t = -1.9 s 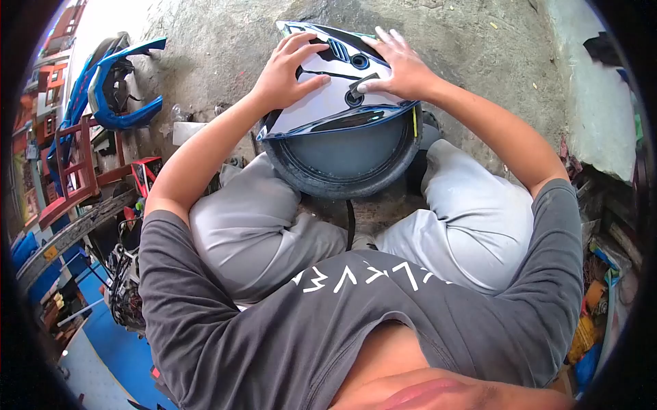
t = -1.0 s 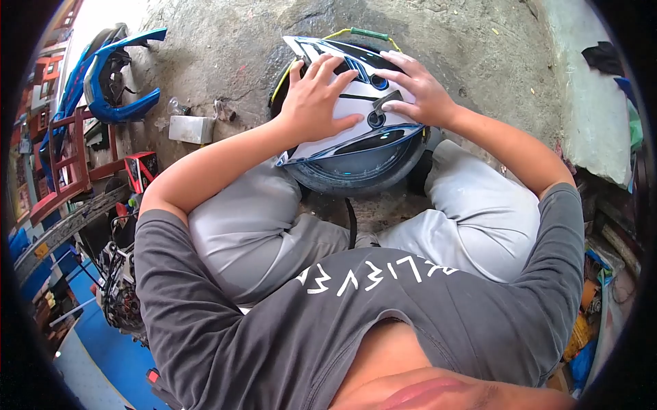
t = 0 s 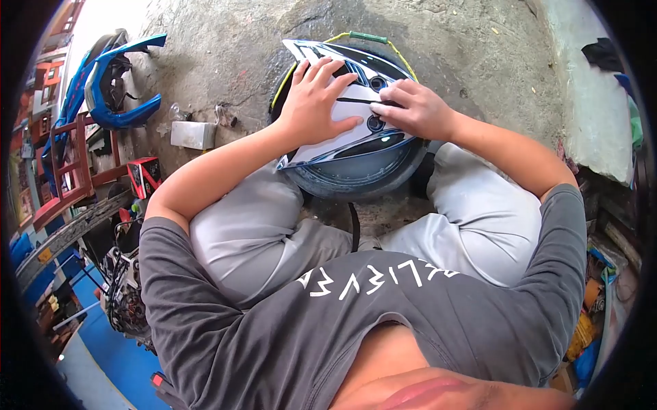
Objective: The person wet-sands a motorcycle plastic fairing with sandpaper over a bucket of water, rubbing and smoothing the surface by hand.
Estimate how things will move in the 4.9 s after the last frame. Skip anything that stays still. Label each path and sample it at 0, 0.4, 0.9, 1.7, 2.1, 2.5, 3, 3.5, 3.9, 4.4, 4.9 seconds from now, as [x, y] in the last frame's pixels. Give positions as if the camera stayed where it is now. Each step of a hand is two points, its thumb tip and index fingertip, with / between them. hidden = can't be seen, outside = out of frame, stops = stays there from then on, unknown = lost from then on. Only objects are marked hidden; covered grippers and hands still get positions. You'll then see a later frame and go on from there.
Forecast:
small dark gray piece of sandpaper: [388, 106] hidden hidden [394, 97] [395, 95] [398, 96] [401, 101] [384, 110] [384, 113] stops
right hand: [390, 121]/[374, 109] [396, 125]/[378, 111] [394, 116]/[390, 105] [394, 106]/[378, 87] [399, 98]/[371, 71] [401, 96]/[377, 53] [404, 110]/[395, 93] [401, 133]/[381, 97] [401, 135]/[381, 104] [396, 136]/[375, 104] [394, 132]/[374, 105]

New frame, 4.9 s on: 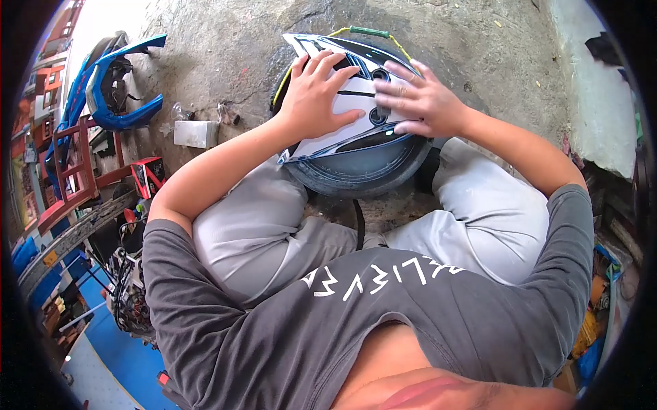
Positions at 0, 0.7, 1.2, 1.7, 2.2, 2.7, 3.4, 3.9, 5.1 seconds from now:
small dark gray piece of sandpaper: [383, 109] [389, 95] [388, 112] [390, 114] [390, 110] [388, 111] [386, 100] [390, 98] [396, 92]
right hand: [397, 127]/[377, 100] [399, 120]/[384, 91] [398, 124]/[380, 101] [399, 127]/[378, 107] [397, 118]/[383, 103] [399, 116]/[381, 100] [394, 118]/[381, 95] [398, 107]/[385, 91] [399, 101]/[388, 90]

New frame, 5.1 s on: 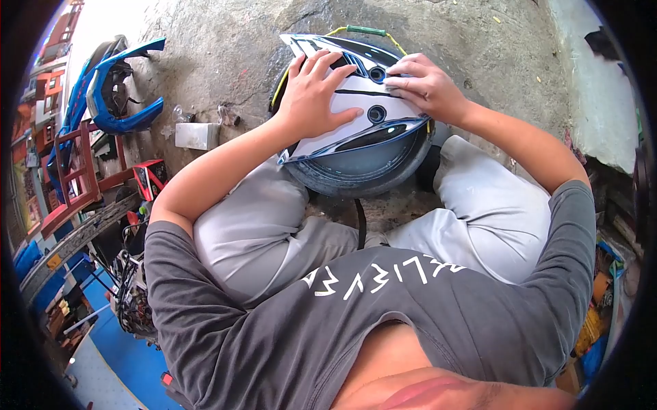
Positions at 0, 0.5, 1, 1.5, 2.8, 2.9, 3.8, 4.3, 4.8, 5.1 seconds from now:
small dark gray piece of sandpaper: [394, 90] [380, 114] [386, 105] [385, 115] [382, 113] [382, 115] [382, 102] [379, 114] [377, 106] [376, 112]
right hand: [397, 99]/[385, 88] [394, 117]/[382, 109] [398, 106]/[389, 97] [398, 114]/[389, 110] [395, 113]/[385, 107] [395, 114]/[384, 106] [392, 108]/[382, 100] [390, 115]/[383, 109] [390, 108]/[382, 100] [389, 114]/[381, 108]

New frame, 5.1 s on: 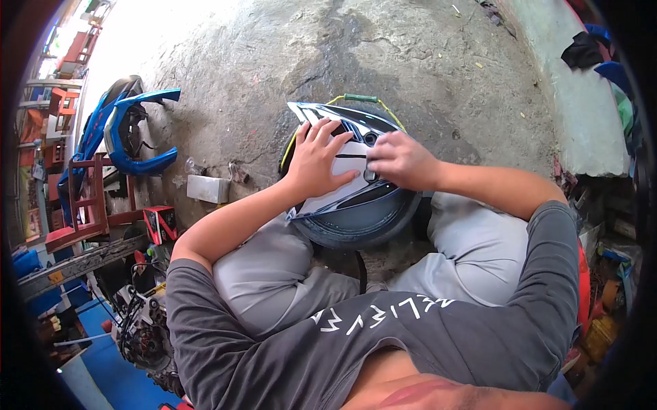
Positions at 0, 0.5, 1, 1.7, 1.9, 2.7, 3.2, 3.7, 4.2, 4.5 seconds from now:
small dark gray piece of sandpaper: [371, 172] [372, 159] [371, 175] [371, 174] [372, 168] [374, 159] [371, 177] [372, 159] [371, 170] [372, 160]
right hand: [381, 174]/[374, 169] [380, 165]/[376, 161] [383, 173]/[375, 170] [381, 173]/[375, 170] [382, 169]/[374, 165] [385, 167]/[376, 163] [383, 176]/[375, 173] [383, 161]/[374, 155] [382, 172]/[373, 166] [381, 166]/[372, 160]

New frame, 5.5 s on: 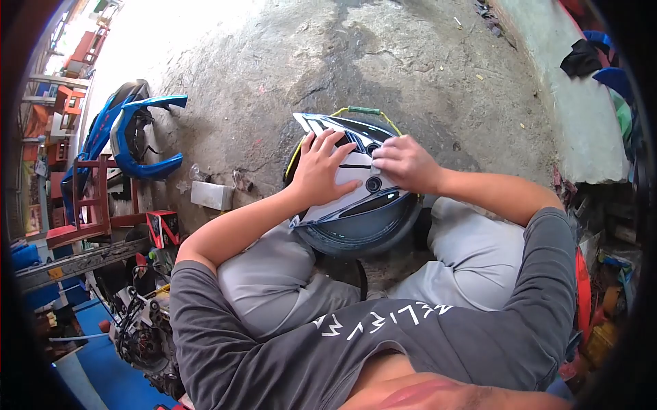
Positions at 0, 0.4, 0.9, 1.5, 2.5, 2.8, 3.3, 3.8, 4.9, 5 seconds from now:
small dark gray piece of sandpaper: [376, 169] [374, 178] [374, 173] [375, 176] [375, 178] [375, 183] [376, 180] [376, 169] [376, 179] [376, 178]

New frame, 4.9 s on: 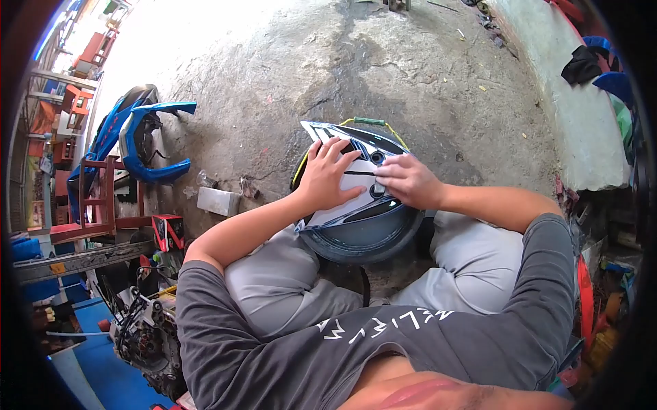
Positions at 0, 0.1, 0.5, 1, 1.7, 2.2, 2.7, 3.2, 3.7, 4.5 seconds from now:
small dark gray piece of sandpaper: [380, 188] [380, 186] [384, 174] [381, 184] [383, 172] [379, 185] [385, 168] [381, 185] [385, 165] [378, 190]
right hand: [389, 189]/[380, 182] [390, 187]/[381, 179] [391, 177]/[385, 168] [391, 183]/[382, 176] [391, 174]/[383, 168] [388, 188]/[380, 181] [392, 171]/[386, 164] [390, 184]/[382, 179] [391, 169]/[384, 162] [385, 188]/[378, 182]

